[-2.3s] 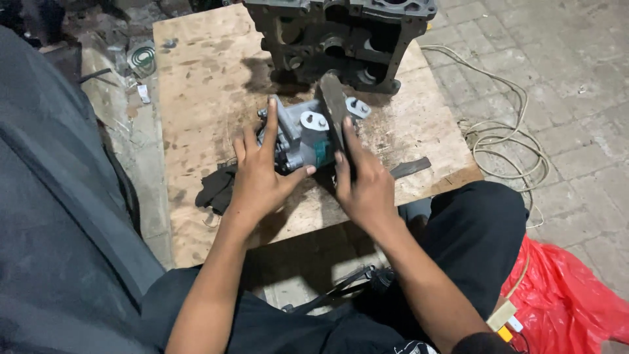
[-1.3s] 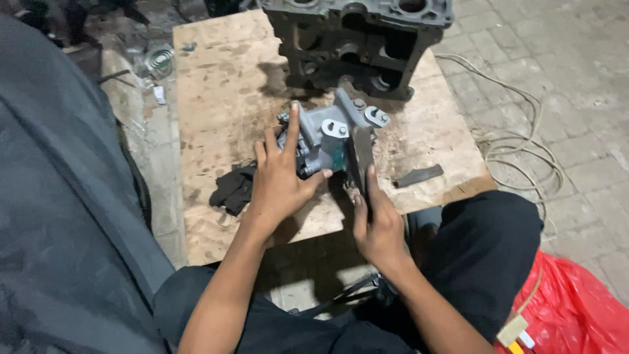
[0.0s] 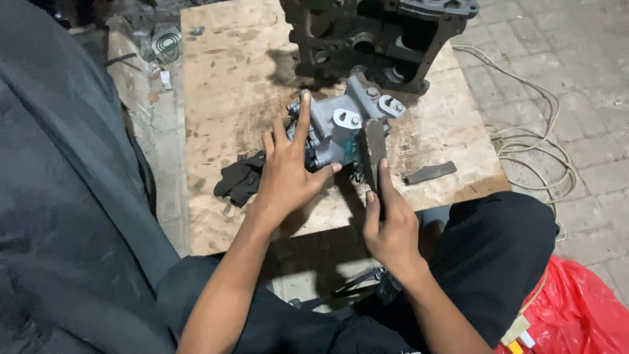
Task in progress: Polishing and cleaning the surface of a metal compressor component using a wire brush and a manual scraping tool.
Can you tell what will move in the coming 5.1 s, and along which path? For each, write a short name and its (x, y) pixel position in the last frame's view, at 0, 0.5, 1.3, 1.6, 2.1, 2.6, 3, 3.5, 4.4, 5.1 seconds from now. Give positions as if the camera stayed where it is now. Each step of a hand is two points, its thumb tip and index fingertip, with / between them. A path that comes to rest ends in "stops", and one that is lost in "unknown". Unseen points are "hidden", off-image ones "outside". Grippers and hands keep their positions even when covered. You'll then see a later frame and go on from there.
silver metal compressor housing: (337, 128) (332, 127) (335, 138) (338, 133) (361, 143) (363, 143) (358, 147) (349, 155) (350, 159) (344, 150)
wooden-handled wire brush: (374, 157) (373, 168) (428, 76) (410, 92) (421, 86) (401, 98) (394, 104) (379, 125) (394, 166) (367, 189)
left hand: (339, 164)/(305, 97) (335, 164)/(302, 97) (324, 171)/(300, 101) (322, 171)/(307, 102) (324, 182)/(345, 121) (324, 184)/(351, 125) (340, 182)/(324, 109) (325, 183)/(326, 113) (322, 190)/(325, 116) (336, 180)/(311, 115)
right hand: (371, 189)/(383, 153) (374, 203)/(382, 167) (429, 102)/(434, 78) (418, 114)/(418, 79) (422, 109)/(425, 78) (410, 120)/(408, 92) (399, 125)/(395, 93) (383, 139)/(381, 114) (414, 144)/(390, 139) (375, 165)/(392, 174)

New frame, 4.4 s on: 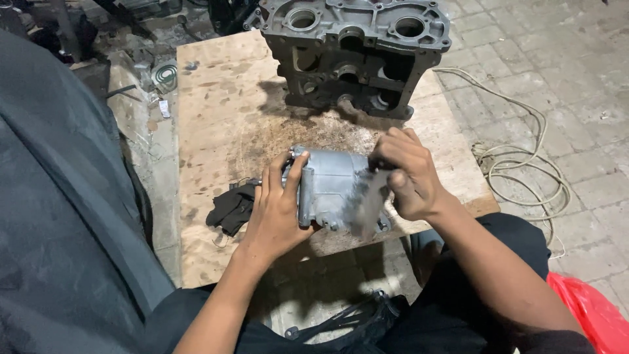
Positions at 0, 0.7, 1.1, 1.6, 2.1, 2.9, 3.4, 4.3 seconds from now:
silver metal compressor housing: (334, 189) (328, 180) (326, 180) (327, 178) (337, 182) (347, 176) (345, 177) (337, 182)
wooden-handled wire brush: (372, 197) (349, 220) (350, 214) (371, 189) (379, 182) (386, 179) (384, 181) (375, 204)
left hand: (309, 219)/(308, 150) (322, 209)/(295, 148) (321, 210)/(293, 149) (321, 210)/(291, 148) (354, 227)/(301, 148) (346, 206)/(305, 149) (346, 207)/(307, 151) (324, 216)/(308, 145)
right hand: (388, 178)/(370, 170) (354, 197)/(373, 204) (357, 186)/(375, 196) (380, 155)/(394, 168) (395, 150)/(399, 155) (401, 150)/(402, 154) (399, 152)/(400, 155) (383, 160)/(393, 174)

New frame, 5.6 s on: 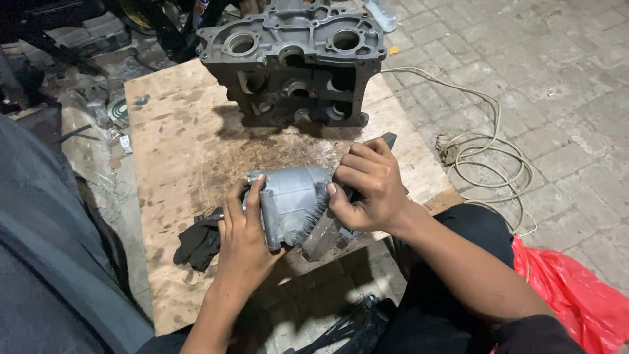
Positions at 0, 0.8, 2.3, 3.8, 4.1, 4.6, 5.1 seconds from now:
silver metal compressor housing: (296, 204) (289, 206) (285, 218) (290, 210) (293, 213) (287, 215) (295, 207)
wooden-handled wire brush: (329, 226) (285, 253) (282, 231) (286, 216) (288, 206) (284, 221) (298, 176)
left hand: (286, 240)/(262, 175) (283, 233)/(257, 176) (273, 225)/(280, 184) (274, 220)/(271, 165) (274, 230)/(266, 166) (280, 233)/(264, 170) (270, 226)/(271, 171)
right hand: (328, 185)/(341, 192) (297, 201)/(319, 203) (293, 186)/(307, 186) (291, 162)/(310, 171) (297, 158)/(316, 164) (295, 175)/(303, 173) (306, 144)/(319, 145)

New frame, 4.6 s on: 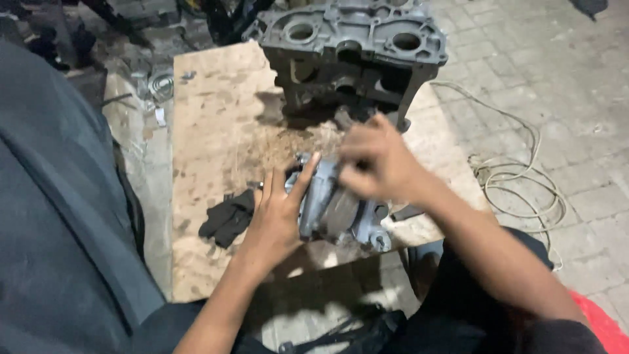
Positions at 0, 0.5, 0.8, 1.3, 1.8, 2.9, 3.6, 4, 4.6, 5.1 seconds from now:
silver metal compressor housing: (332, 202) (342, 195) (344, 195) (331, 189) (325, 185) (319, 184) (319, 184) (317, 185) (308, 190) (316, 185)
wooden-handled wire brush: (343, 206) (362, 163) (364, 163) (359, 169) (339, 192) (357, 124) (353, 158) (308, 157) stops
flat metal scraper: (407, 212) (407, 212) (407, 212) (407, 212) (407, 212) (407, 212) (407, 212) (351, 197) (287, 179) (315, 148)
left hand: (321, 219)/(318, 153) (311, 211)/(326, 155) (318, 215)/(321, 150) (321, 220)/(297, 142) (319, 213)/(294, 144) (310, 217)/(281, 144) (305, 212)/(286, 152) (301, 216)/(286, 158) (303, 219)/(280, 154) (304, 220)/(282, 155)
right hand: (350, 162)/(358, 161) (369, 131)/(383, 133) (371, 133)/(383, 135) (363, 125)/(380, 133) (338, 137)/(352, 149) (364, 93)/(393, 104) (379, 193)/(389, 187) (402, 203)/(397, 193) (307, 190)/(302, 184) (317, 158)/(311, 159)

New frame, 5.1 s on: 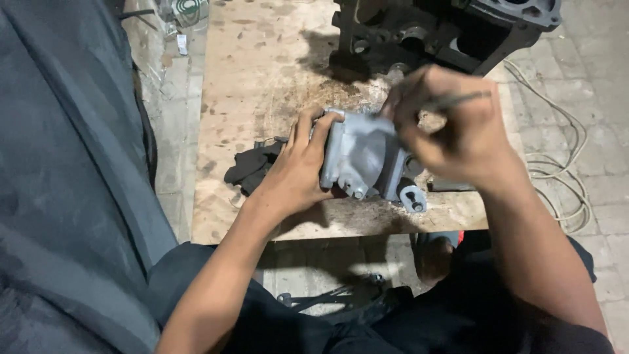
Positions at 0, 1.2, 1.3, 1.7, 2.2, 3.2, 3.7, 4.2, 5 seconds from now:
silver metal compressor housing: (366, 155) (353, 153) (356, 155) (351, 148) (350, 144) (347, 146) (347, 147) (353, 141) (349, 138)
flat metal scraper: (447, 103) (397, 165) (396, 167) (392, 174) (392, 167) (399, 136) (387, 135) (403, 143) (389, 178)
left hand: (340, 190)/(340, 113) (331, 184)/(339, 113) (330, 184)/(338, 112) (333, 187)/(340, 112) (320, 177)/(339, 109) (339, 185)/(340, 110) (346, 184)/(340, 111) (338, 185)/(340, 109) (350, 178)/(339, 110)
right hand: (394, 123)/(393, 123) (375, 166)/(359, 145) (377, 155)/(362, 140) (371, 162)/(358, 146) (371, 157)/(356, 138) (362, 160)/(369, 157) (365, 160)/(364, 158) (367, 159)/(368, 149) (367, 163)/(359, 178)

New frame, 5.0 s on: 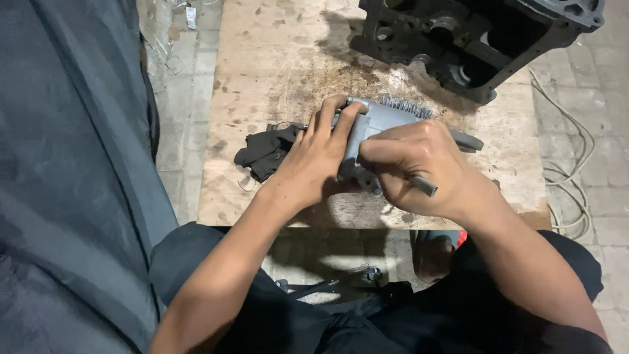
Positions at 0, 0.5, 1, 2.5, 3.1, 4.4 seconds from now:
flat metal scraper: (415, 181) (434, 143) (444, 166) (424, 169) (439, 180) (448, 166)
left hand: (365, 177)/(361, 105) (362, 172)/(362, 105) (361, 176)/(359, 105) (372, 175)/(362, 107) (366, 178)/(360, 107) (348, 183)/(360, 107)
right hand: (391, 163)/(381, 178) (396, 125)/(386, 156) (405, 127)/(402, 158) (400, 146)/(387, 163) (405, 147)/(354, 144) (408, 150)/(407, 169)

